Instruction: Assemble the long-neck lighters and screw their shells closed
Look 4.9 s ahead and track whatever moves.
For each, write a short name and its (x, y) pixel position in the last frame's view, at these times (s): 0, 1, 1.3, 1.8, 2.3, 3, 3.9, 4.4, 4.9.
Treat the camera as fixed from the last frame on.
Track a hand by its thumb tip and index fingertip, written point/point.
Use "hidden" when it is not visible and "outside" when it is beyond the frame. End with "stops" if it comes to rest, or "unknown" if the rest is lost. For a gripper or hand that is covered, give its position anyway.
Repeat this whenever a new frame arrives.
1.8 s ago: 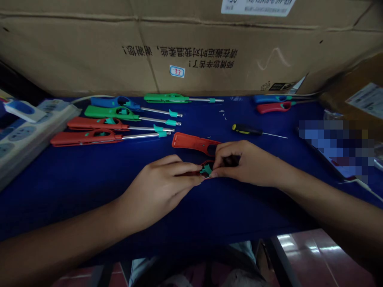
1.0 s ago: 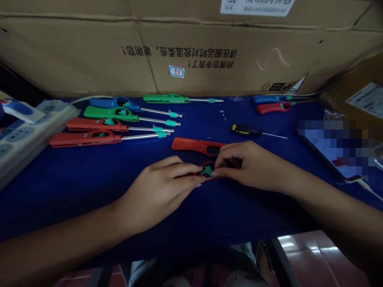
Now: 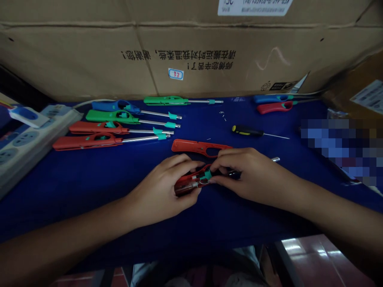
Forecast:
left hand: (198, 186)/(205, 170) (200, 178)/(203, 176) (200, 177)/(202, 175) (200, 176)/(203, 169) (185, 176)/(191, 165) (178, 183)/(171, 182) (179, 182)/(185, 180) (181, 174)/(177, 177) (184, 175)/(186, 174)
right hand: (213, 177)/(210, 176) (215, 178)/(213, 172) (215, 180)/(210, 171) (214, 176)/(204, 165) (215, 173)/(206, 166) (212, 178)/(200, 166) (212, 181)/(202, 174) (204, 182)/(192, 173) (205, 177)/(199, 177)

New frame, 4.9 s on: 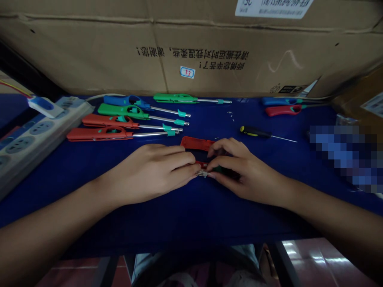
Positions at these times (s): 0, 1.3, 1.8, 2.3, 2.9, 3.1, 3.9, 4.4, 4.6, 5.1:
red long-neck lighter body: (206, 171) (208, 169) (209, 167) (210, 168) (216, 165) (220, 164) (223, 165) (226, 163) (220, 165) (220, 165)
red lighter shell half: (202, 144) (202, 144) (202, 144) (202, 144) (202, 144) (202, 144) (202, 144) (208, 146) (207, 144) (208, 136)
left hand: (194, 170)/(194, 170) (197, 168)/(207, 167) (203, 174)/(207, 168) (200, 175)/(210, 169) (194, 173)/(203, 162) (198, 184)/(216, 165) (204, 208)/(223, 168) (203, 207)/(225, 170) (200, 184)/(218, 156) (185, 151)/(197, 133)
right hand: (213, 174)/(207, 174) (214, 169)/(210, 171) (217, 166)/(212, 168) (218, 165)/(212, 164) (229, 155)/(223, 155) (231, 158)/(228, 159) (225, 164)/(231, 166) (234, 146)/(228, 145) (234, 150)/(225, 148) (235, 141)/(231, 142)

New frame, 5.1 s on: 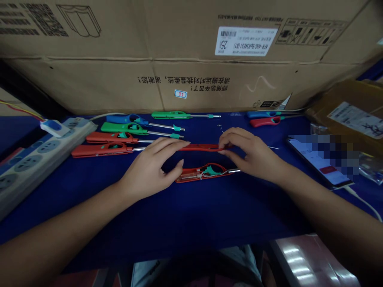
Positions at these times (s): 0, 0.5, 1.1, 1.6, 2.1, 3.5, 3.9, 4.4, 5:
red lighter shell half: (200, 147) (201, 166) (202, 170) (202, 167) (202, 169) (205, 168) (203, 167) (204, 171) (199, 170)
left hand: (181, 161)/(190, 145) (192, 175)/(196, 165) (190, 180)/(194, 169) (190, 174)/(196, 163) (191, 176)/(196, 165) (194, 177)/(193, 169) (190, 175)/(190, 170) (195, 180)/(193, 178) (198, 171)/(193, 178)
right hand: (223, 151)/(220, 152) (219, 156)/(218, 155) (227, 172)/(218, 166) (228, 173)/(230, 170) (229, 173)/(232, 172) (223, 172)/(228, 170) (220, 174)/(221, 168) (218, 175)/(214, 172) (210, 177)/(204, 165)

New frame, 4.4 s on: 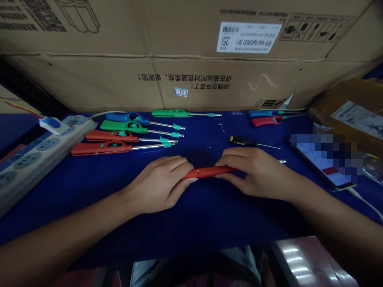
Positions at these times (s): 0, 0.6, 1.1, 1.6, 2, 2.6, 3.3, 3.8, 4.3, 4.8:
red long-neck lighter body: (209, 173) (205, 171) (205, 170) (207, 163) (204, 168) (205, 171) (210, 155) (217, 170) (224, 177) (227, 181)
red lighter shell half: (204, 171) (199, 170) (199, 169) (199, 163) (199, 167) (200, 169) (202, 157) (210, 170) (215, 177) (218, 180)
left hand: (195, 180)/(193, 178) (198, 171)/(193, 178) (194, 178)/(202, 163) (189, 170)/(197, 160) (192, 172)/(197, 161) (195, 175)/(195, 170) (191, 160)/(191, 158) (195, 175)/(206, 167) (201, 187)/(206, 172) (202, 186)/(204, 174)
right hand: (218, 175)/(215, 172) (210, 177)/(204, 165) (213, 176)/(204, 161) (225, 166)/(222, 163) (217, 171)/(219, 169) (213, 173)/(219, 173) (226, 154)/(224, 157) (220, 157)/(212, 155) (213, 154)/(208, 150) (217, 156)/(214, 152)

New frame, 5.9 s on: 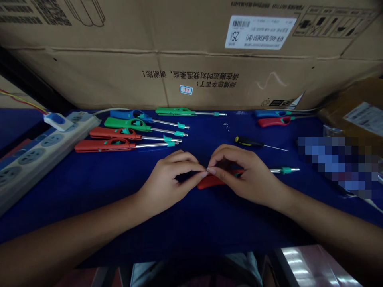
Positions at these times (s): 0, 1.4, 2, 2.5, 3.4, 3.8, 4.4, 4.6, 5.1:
red lighter shell half: (214, 181) (214, 179) (212, 179) (213, 179) (224, 178) stops
black and yellow screwdriver: (251, 143) (251, 143) (251, 143) (251, 143) (246, 141) (253, 115) (233, 139) (229, 142) (233, 148)
small silver screw: (206, 169) (201, 177) hidden hidden hidden hidden hidden hidden hidden
left hand: (207, 174)/(209, 175) (206, 186)/(205, 178) stops
right hand: (211, 171)/(210, 172) (206, 177)/(201, 181) (206, 178)/(202, 180) (206, 179)/(202, 181) (243, 138)/(243, 132) (242, 122)/(241, 117) (234, 132)/(233, 123) (229, 136)/(230, 125) (233, 151)/(231, 134)

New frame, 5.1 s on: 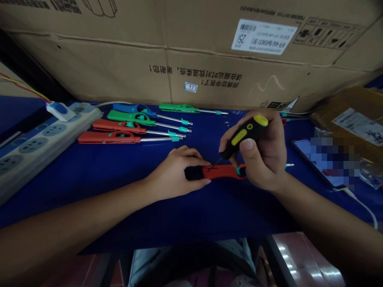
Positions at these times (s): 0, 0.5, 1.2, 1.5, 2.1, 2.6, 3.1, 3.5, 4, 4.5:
black and yellow screwdriver: (241, 140) (236, 143) (236, 140) (234, 136) (243, 141) (232, 137) (236, 143) (245, 147) (237, 139) (245, 139)
right hand: (244, 141)/(240, 128) (226, 151)/(231, 117) (231, 144)/(217, 108) (226, 146)/(220, 97) (225, 156)/(220, 124) (229, 147)/(209, 112) (225, 153)/(212, 123) (222, 154)/(210, 123) (231, 149)/(211, 114) (223, 153)/(212, 117)

